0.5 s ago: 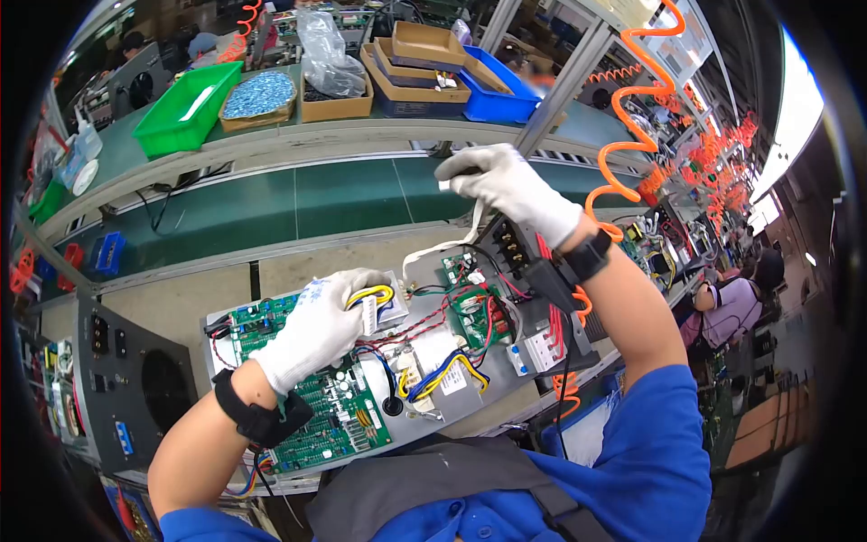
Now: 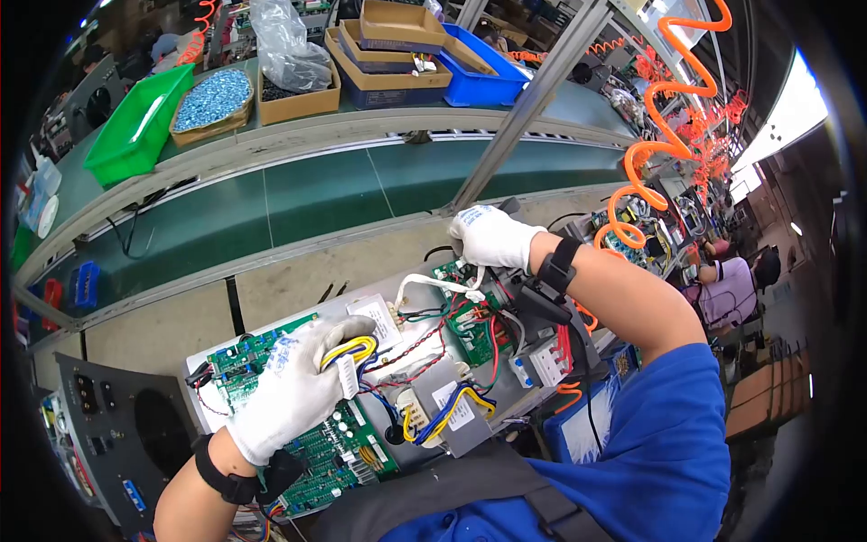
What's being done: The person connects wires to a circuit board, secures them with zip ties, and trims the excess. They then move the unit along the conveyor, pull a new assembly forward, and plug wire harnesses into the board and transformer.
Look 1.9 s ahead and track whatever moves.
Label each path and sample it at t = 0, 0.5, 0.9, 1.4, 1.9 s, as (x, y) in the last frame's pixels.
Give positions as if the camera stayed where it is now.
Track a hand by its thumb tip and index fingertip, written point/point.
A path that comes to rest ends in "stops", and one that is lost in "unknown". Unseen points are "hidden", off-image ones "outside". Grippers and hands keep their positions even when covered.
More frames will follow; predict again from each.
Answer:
yellow and blue wire harness with white connector: (351, 352) (344, 347) (297, 359) (314, 402) hidden
left hand: (356, 360)/(366, 329) (355, 355)/(360, 333) (309, 364)/(307, 337) (322, 449)/(298, 412) (323, 509)/(322, 497)
right hand: (472, 254)/(465, 250) (467, 260)/(463, 243) (426, 283)/(408, 244) (325, 399)/(300, 370) (344, 478)/(304, 447)

